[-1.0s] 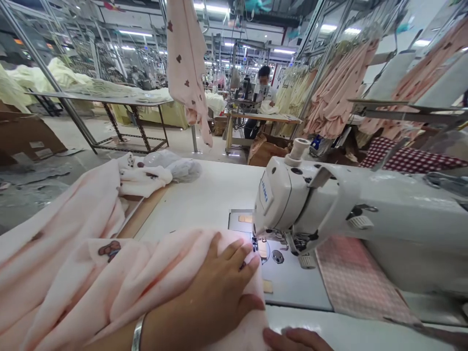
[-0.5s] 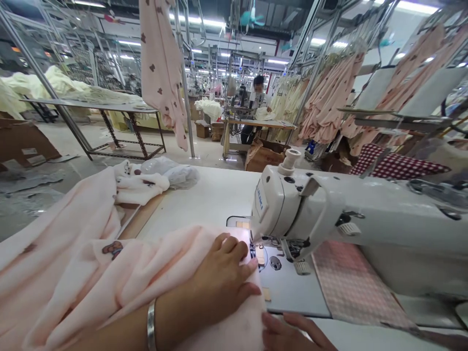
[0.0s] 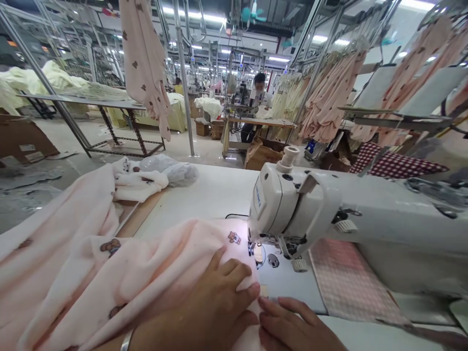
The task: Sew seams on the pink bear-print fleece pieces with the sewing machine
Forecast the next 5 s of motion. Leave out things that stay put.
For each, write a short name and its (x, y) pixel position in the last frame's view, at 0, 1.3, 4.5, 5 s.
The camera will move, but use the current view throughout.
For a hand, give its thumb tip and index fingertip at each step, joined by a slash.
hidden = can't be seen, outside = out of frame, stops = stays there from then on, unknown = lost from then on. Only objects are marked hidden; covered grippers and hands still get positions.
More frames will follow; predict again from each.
pink bear-print fleece garment: (154, 273) (161, 256) (110, 320) (106, 315)
left hand: (256, 313)/(259, 292) (251, 259)/(245, 261) (235, 263)/(238, 273) (227, 261)/(228, 275)
right hand: (276, 327)/(260, 324) (272, 291)/(253, 279) unknown

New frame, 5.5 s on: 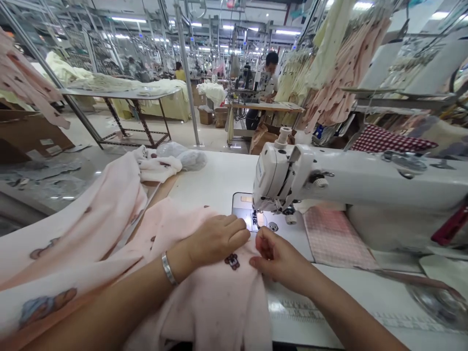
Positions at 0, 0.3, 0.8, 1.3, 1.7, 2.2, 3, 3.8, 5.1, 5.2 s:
pink bear-print fleece garment: (161, 249) (163, 250) (165, 241) (172, 236) (176, 234) (179, 230) (183, 214) (166, 203) (175, 218) (175, 214)
left hand: (242, 234)/(241, 239) (244, 237)/(246, 233) (256, 259)/(258, 238) (256, 250)/(256, 247) (247, 240)/(254, 246) (250, 236)/(252, 238) (252, 213)/(246, 219) (246, 183)/(248, 187) (251, 239)/(252, 232) (250, 237)/(252, 226)
right hand: (253, 256)/(259, 250) (259, 254)/(259, 248) (275, 223)/(273, 224) (275, 217)/(277, 220) (259, 297)/(251, 282) (262, 285)/(255, 278) (264, 252)/(254, 246) (276, 225)/(267, 222) (264, 248)/(257, 246) (263, 244)/(255, 241)

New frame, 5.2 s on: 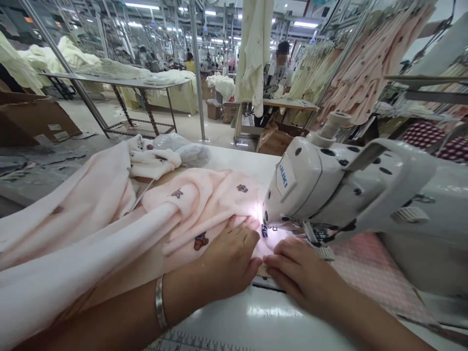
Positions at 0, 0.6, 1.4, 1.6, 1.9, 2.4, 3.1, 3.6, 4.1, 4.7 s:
pink bear-print fleece garment: (165, 222) (164, 220) (163, 219) (165, 217) (166, 217) (165, 217) (167, 218) (166, 216) (156, 242) (156, 242)
left hand: (257, 260)/(261, 245) (258, 251)/(264, 232) (258, 247)/(263, 232) (258, 249)/(263, 236) (258, 250)/(264, 232) (258, 251)/(258, 259) (261, 253)/(255, 264) (264, 240)/(256, 245) (221, 264)/(232, 254) (253, 236)/(253, 232)
right hand: (274, 271)/(264, 266) (272, 266)/(264, 263) (271, 263)/(269, 266) (272, 264)/(270, 268) (270, 265)/(269, 269) (272, 265)/(268, 267) (295, 231)/(283, 244) (286, 240)/(279, 236) (293, 250)/(284, 249) (266, 268)/(258, 252)

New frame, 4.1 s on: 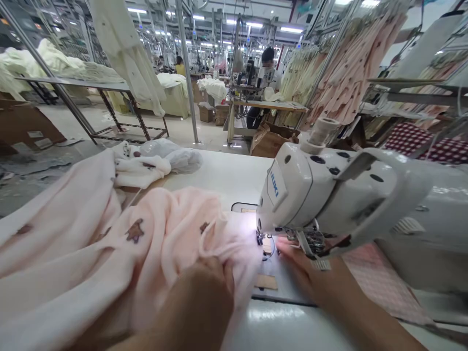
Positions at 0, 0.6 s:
left hand: (215, 276)/(226, 265) (248, 243)/(248, 239)
right hand: (289, 257)/(280, 256) (262, 278)/(253, 260)

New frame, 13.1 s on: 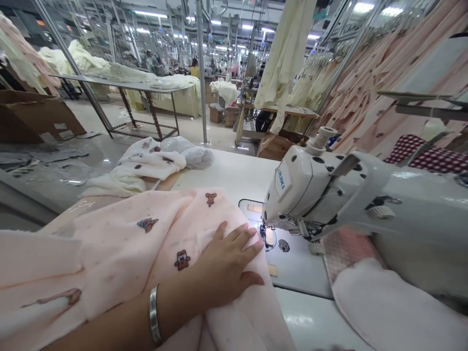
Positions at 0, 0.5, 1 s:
pink bear-print fleece garment: (150, 258) (155, 255) (159, 228)
left hand: (263, 278)/(263, 247) (269, 288)/(264, 255) (250, 239)/(256, 225)

